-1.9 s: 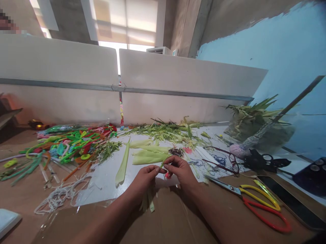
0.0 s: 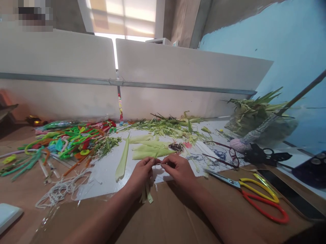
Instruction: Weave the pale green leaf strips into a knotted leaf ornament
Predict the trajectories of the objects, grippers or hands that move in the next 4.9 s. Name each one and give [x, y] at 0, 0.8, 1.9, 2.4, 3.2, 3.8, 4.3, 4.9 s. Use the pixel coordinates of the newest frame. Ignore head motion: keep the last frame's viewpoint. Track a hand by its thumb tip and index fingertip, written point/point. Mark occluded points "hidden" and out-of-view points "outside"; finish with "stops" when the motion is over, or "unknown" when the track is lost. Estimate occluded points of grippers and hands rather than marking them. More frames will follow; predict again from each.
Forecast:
bunch of pale green leaf strips: [149, 182] [154, 180] [157, 170] [155, 171] [164, 171] [159, 169] [156, 168] [167, 172]
left hand: [157, 157]/[159, 162] [158, 164]/[160, 171] [158, 165]/[160, 171] [163, 160]/[163, 166] [165, 169]/[166, 174] [157, 167]/[159, 172] [159, 159]/[160, 165] [163, 172]/[166, 177]
right hand: [163, 164]/[162, 167] [167, 163]/[165, 166] [164, 165]/[163, 169] [164, 161]/[166, 165] [168, 158]/[169, 161] [164, 163]/[162, 167] [163, 164]/[165, 167] [168, 159]/[167, 163]

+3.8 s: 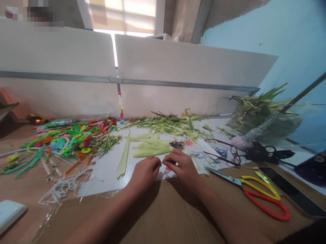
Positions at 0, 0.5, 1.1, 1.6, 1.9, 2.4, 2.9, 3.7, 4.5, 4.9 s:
bunch of pale green leaf strips: [160, 167] [156, 166] [167, 170] [158, 164] [164, 167] [156, 164] [159, 163] [165, 167] [154, 176] [158, 181]
left hand: [157, 164]/[160, 169] [160, 157]/[161, 162] [164, 169]/[167, 175] [158, 158]/[158, 164] [160, 168]/[164, 172] [159, 157]/[158, 163] [158, 159]/[157, 165] [162, 165]/[164, 170] [166, 164]/[164, 163] [166, 170]/[165, 172]
right hand: [164, 161]/[163, 165] [163, 161]/[165, 165] [168, 157]/[168, 161] [162, 163]/[162, 167] [165, 160]/[165, 163] [163, 161]/[164, 164] [164, 161]/[164, 166] [166, 158]/[167, 160] stops

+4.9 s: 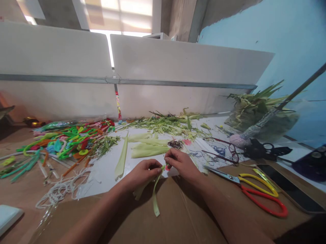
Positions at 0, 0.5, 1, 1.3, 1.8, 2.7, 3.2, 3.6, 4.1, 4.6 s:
bunch of pale green leaf strips: [156, 182] [155, 183] [155, 185] [155, 186] [153, 188] [156, 188] [154, 193] [153, 192] [156, 183] [158, 187]
left hand: [164, 170]/[163, 172] [165, 171]/[163, 167] [167, 171]/[163, 167] [165, 174]/[166, 170] [162, 173]/[166, 171] [163, 173]/[166, 172] [159, 175]/[169, 170] [162, 171]/[168, 170] [164, 162]/[160, 164] [161, 163]/[156, 163]

